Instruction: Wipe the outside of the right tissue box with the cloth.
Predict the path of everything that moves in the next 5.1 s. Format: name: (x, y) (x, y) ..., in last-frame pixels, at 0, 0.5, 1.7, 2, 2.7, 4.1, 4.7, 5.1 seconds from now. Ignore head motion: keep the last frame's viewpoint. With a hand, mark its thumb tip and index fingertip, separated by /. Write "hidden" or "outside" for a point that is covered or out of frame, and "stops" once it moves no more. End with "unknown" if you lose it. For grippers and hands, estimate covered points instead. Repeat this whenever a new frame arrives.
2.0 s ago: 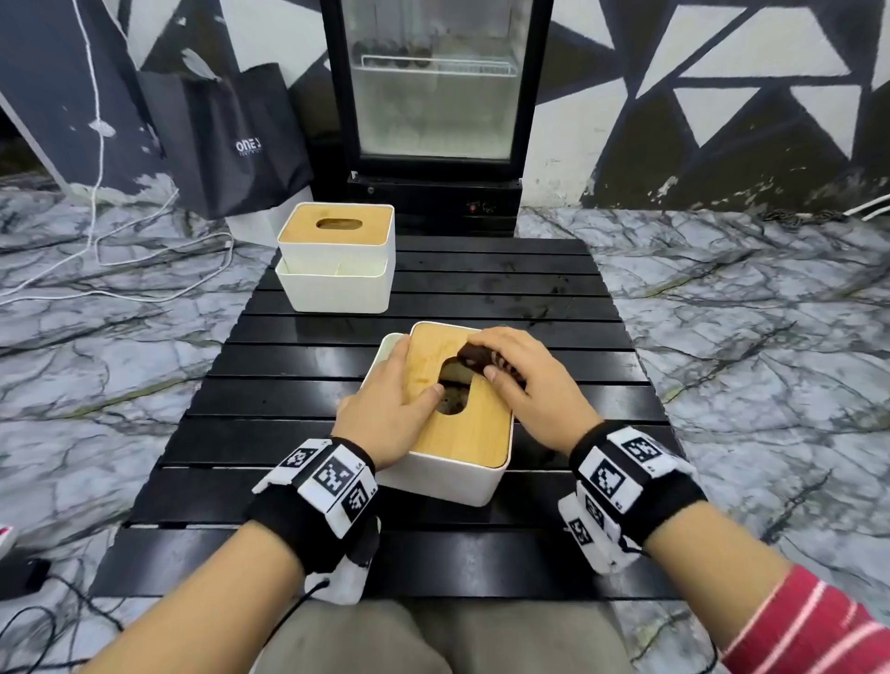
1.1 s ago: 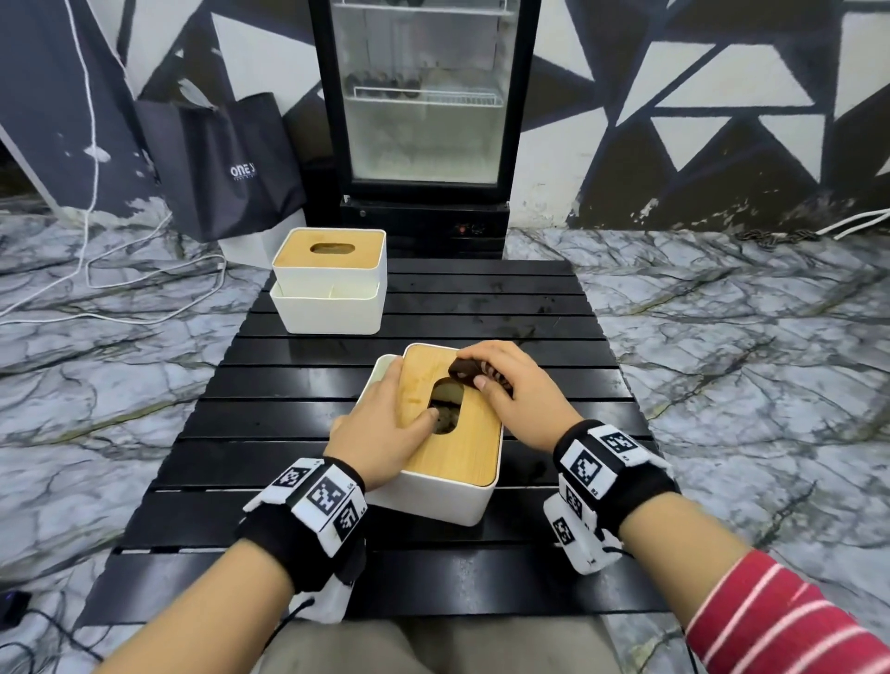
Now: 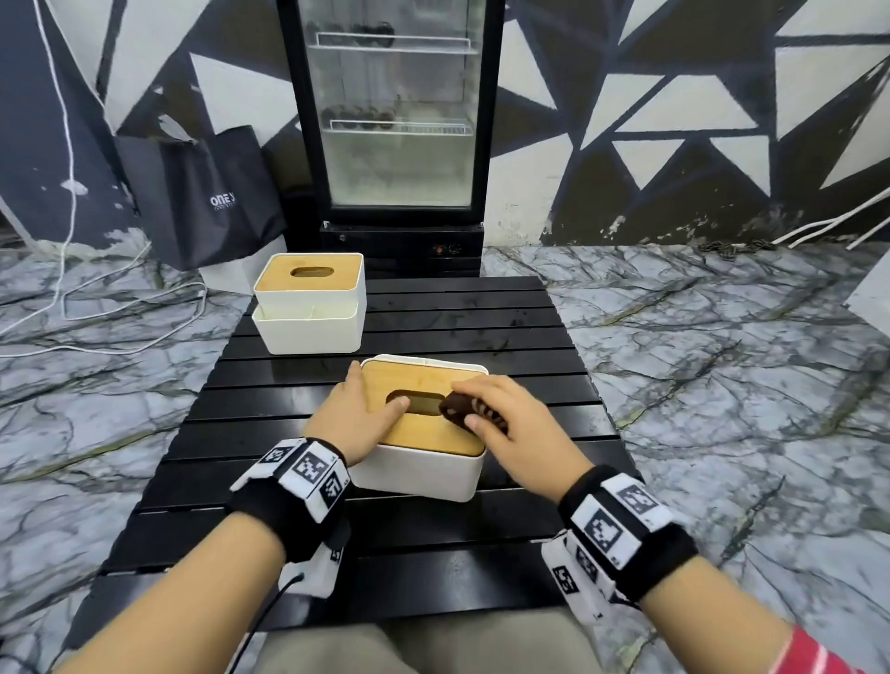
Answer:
dark brown cloth: (469, 410) (455, 400) (453, 393) (460, 413) (398, 462) (434, 384) (451, 390) (464, 413)
left hand: (403, 394)/(353, 356) (393, 381)/(370, 351) (436, 405)/(393, 362) (462, 470)/(407, 380) (382, 401)/(359, 358) (388, 401)/(371, 357) (438, 458)/(419, 413) (386, 424)/(386, 397)
right hand: (470, 416)/(452, 383) (457, 406)/(440, 383) (456, 399)/(442, 375) (455, 417)/(444, 387) (408, 476)/(377, 440) (445, 391)/(419, 367) (461, 396)/(441, 367) (472, 423)/(446, 390)

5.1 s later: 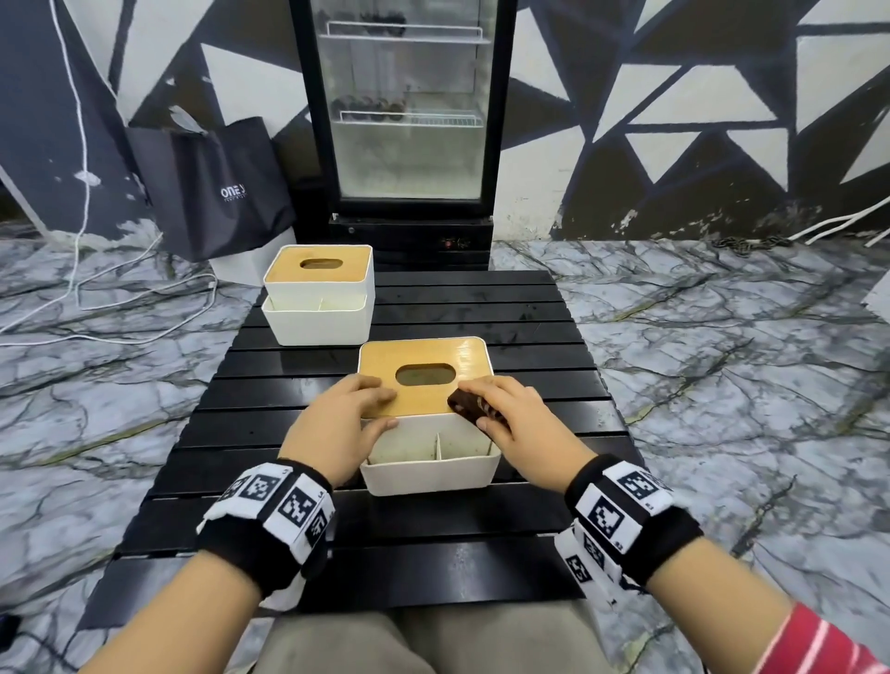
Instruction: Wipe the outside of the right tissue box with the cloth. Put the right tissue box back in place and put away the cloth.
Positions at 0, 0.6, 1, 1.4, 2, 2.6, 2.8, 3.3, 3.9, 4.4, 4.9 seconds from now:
white tissue box with wooden lid: (427, 413) (429, 414) (429, 413) (428, 416) (461, 364) (500, 301) (502, 293) (508, 285) stops
dark brown cloth: (473, 406) (529, 471) (527, 476) (535, 478) (546, 481) (546, 481) (546, 481) (546, 481) (546, 481) (546, 481) (501, 470)
left hand: (395, 415)/(395, 388) (394, 418)/(395, 390) (397, 416)/(395, 389) (389, 467)/(385, 399) (418, 402)/(426, 348) (464, 323)/(468, 285) (471, 312)/(473, 276) (475, 304)/(479, 268) (477, 307)/(480, 269) (422, 355)/(417, 310) (359, 462)/(348, 410)
right hand: (480, 416)/(455, 382) (530, 488)/(511, 446) (529, 502)/(510, 447) (485, 457)/(479, 387) (512, 393)/(511, 354) (542, 324)/(543, 295) (544, 314)/(545, 285) (549, 307)/(549, 279) (553, 308)/(553, 280) (535, 358)/(523, 321) (505, 476)/(490, 435)

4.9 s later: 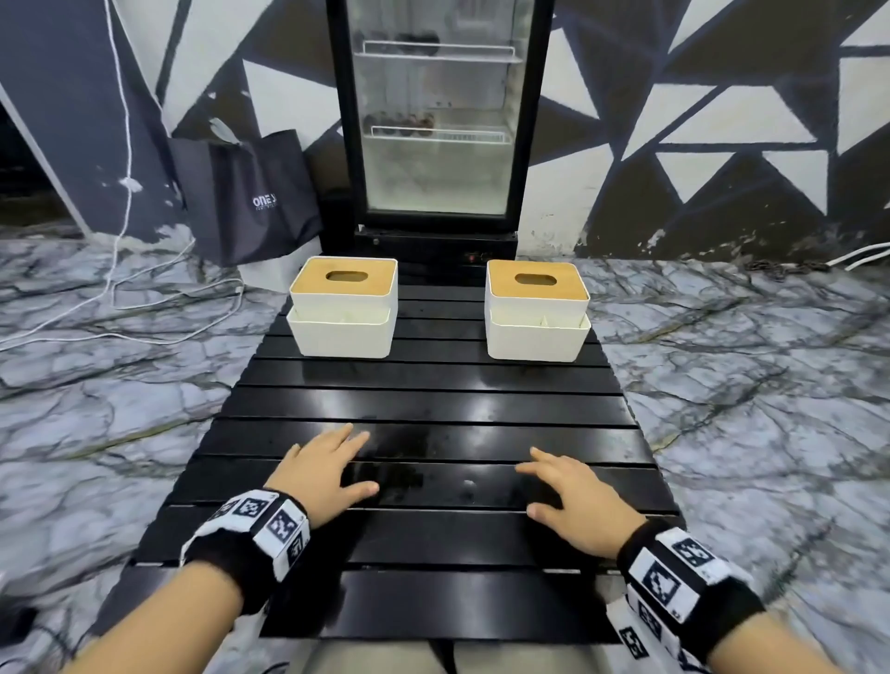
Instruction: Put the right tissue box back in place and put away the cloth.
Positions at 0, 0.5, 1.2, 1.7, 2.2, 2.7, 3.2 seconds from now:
dark brown cloth: (522, 497) (471, 481) (376, 452) (375, 457) (400, 460) (489, 472) (562, 524)
left hand: (377, 480)/(367, 424) (364, 494)/(351, 433) (360, 503)/(344, 433) (360, 504)/(344, 435) (361, 505)/(345, 437) (416, 493)/(394, 435) (523, 557)/(500, 484)
right hand: (527, 504)/(512, 460) (463, 497)/(453, 435) (385, 474)/(358, 432) (401, 466)/(344, 436) (400, 502)/(351, 456) (526, 512)/(469, 455) (584, 559)/(538, 491)

